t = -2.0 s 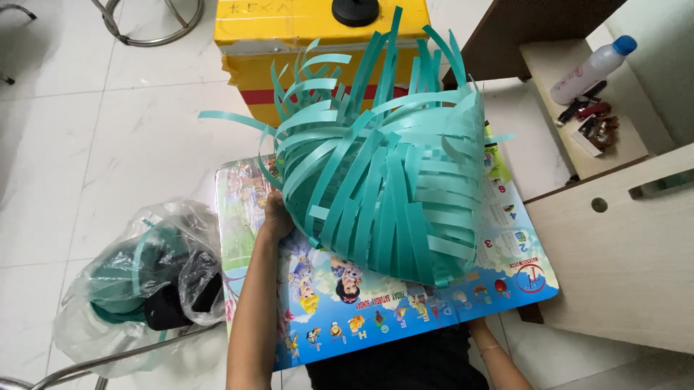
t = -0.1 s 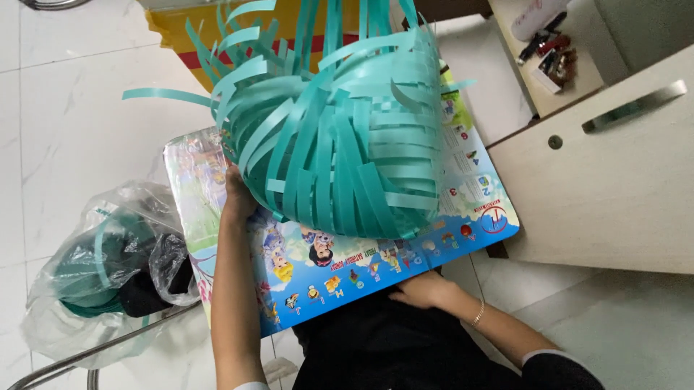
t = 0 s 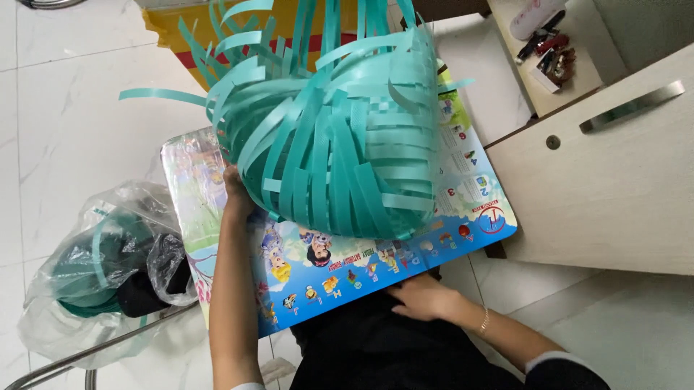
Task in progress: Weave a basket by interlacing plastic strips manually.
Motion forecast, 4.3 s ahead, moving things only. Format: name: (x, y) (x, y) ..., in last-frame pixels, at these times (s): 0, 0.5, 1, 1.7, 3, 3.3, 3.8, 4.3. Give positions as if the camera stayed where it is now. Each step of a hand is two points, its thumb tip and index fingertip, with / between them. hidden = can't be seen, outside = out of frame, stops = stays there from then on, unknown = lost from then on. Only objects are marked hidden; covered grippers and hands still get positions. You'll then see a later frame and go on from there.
teal plastic strip basket: (334, 139) (330, 155) (336, 158) (339, 155) (337, 152) stops
left hand: (239, 176)/(245, 184) (231, 175)/(233, 190) (233, 175)/(235, 190) (238, 173)/(239, 189) (235, 168)/(240, 184) stops
right hand: (394, 311)/(388, 290) (452, 301)/(432, 290) outside outside outside/(473, 370) outside/(476, 376) outside/(481, 367) (529, 374)/(452, 365)

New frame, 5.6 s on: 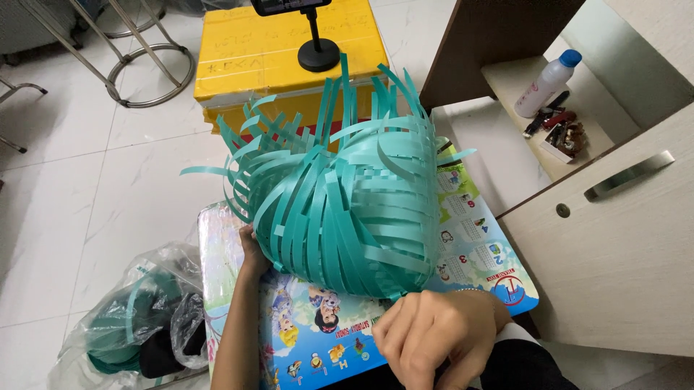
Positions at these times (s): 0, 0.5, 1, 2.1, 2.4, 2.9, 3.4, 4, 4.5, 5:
left hand: (254, 226)/(256, 238) (255, 225)/(257, 236) (254, 226)/(257, 237) (254, 225)/(260, 237) (257, 226)/(258, 237) (255, 228)/(260, 235) (255, 226)/(265, 230) (253, 228)/(267, 228) (257, 225)/(258, 236) (261, 224)/(259, 237)
right hand: outside outside outside outside (486, 348)/(467, 337) (432, 249)/(426, 258) (443, 253)/(436, 253) (454, 278)/(441, 272) (468, 250)/(447, 302) outside

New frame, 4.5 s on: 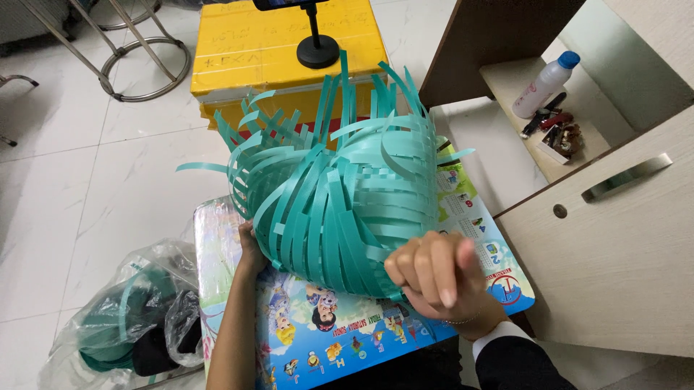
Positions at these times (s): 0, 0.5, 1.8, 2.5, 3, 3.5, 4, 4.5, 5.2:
left hand: (253, 222)/(255, 233) (258, 220)/(256, 234) (252, 217)/(251, 194) (295, 288)/(306, 288) (404, 349)/(390, 318) (374, 297)/(359, 283) (368, 287)/(353, 265) (387, 310)/(379, 307) (403, 337)/(387, 334)
right hand: (470, 249)/(448, 300) outside (422, 376)/(478, 377) (469, 285)/(479, 288) (417, 275)/(402, 255) (409, 276)/(413, 258) (402, 262)/(408, 245) (388, 305)/(399, 304) (395, 307)/(392, 305)

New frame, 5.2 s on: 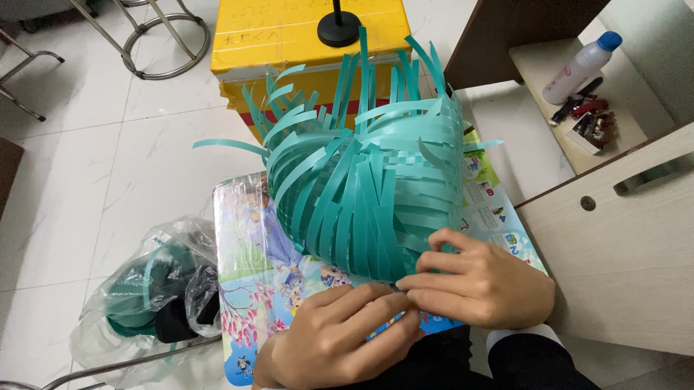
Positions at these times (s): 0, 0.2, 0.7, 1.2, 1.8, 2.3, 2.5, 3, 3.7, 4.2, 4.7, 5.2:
teal plastic strip basket: (364, 190) (365, 189) (366, 189) (373, 186) (356, 171) (359, 174) (357, 171) (358, 163) (350, 166) (350, 167) (352, 163) (358, 156)
left hand: (423, 322)/(406, 318) (415, 309)/(412, 312) (405, 297)/(383, 310) (407, 278)/(387, 269) (372, 231)/(367, 228) (384, 243)/(382, 236) (381, 233)/(386, 223) (383, 222)/(384, 222) (388, 216)/(401, 205) (342, 196)/(340, 201) (384, 222)/(364, 212) (381, 221)/(370, 230)
right hand: (414, 292)/(411, 289) (409, 295)/(420, 295) (429, 286)/(419, 278) (433, 263)/(430, 241) (407, 213)/(397, 186) (411, 210)/(408, 207) (406, 226)/(402, 218) (417, 204)/(413, 197) (410, 238)/(398, 231) (393, 223)/(402, 220) (402, 205)/(411, 202) (408, 191)/(419, 190)

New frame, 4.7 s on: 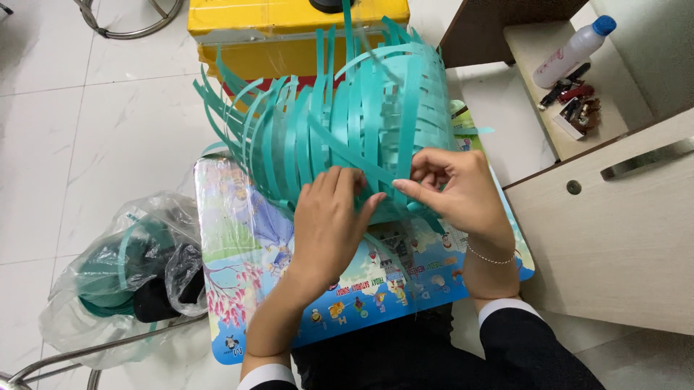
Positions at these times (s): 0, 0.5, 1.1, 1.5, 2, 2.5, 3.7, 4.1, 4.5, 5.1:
teal plastic strip basket: (349, 135) (356, 128) (352, 129) (350, 130) (349, 130) (347, 128) (363, 122) (370, 119) (374, 121) (367, 121)
left hand: (380, 199)/(360, 188) (378, 198)/(368, 207) (372, 180)/(379, 170) (372, 174)/(375, 169) (375, 173)/(375, 169) (382, 178)/(385, 167) (376, 170)/(353, 129) (392, 170)/(362, 128) (390, 166)/(389, 140) (386, 162)/(384, 144)
right hand: (400, 182)/(409, 179) (406, 167)/(417, 167) (402, 169)/(408, 172) (395, 182)/(397, 159) (384, 198)/(394, 144) (367, 189)/(376, 137) (401, 156)/(418, 126) (415, 142)/(429, 121) (414, 146)/(425, 128) (413, 159)/(420, 148)

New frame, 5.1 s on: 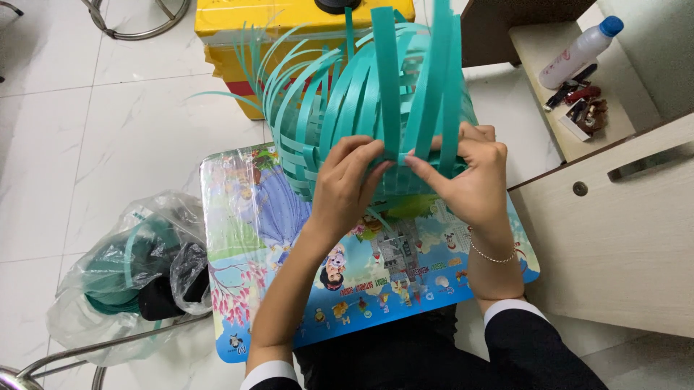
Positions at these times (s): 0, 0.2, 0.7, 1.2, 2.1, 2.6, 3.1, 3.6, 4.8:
left hand: (387, 162)/(385, 144) (388, 162)/(390, 147) (388, 167)/(394, 148) (370, 177)/(378, 152) (375, 167)/(375, 164) (373, 166)/(369, 137) (363, 163)/(364, 156) (359, 150)/(364, 147) (373, 155)/(362, 136)
right hand: (414, 159)/(421, 148) (403, 166)/(414, 131) (397, 170)/(413, 124) (412, 164)/(424, 122) (414, 155)/(423, 120) (412, 153)/(415, 122) (409, 156)/(414, 125) (412, 159)/(416, 130) (409, 154)/(411, 138)

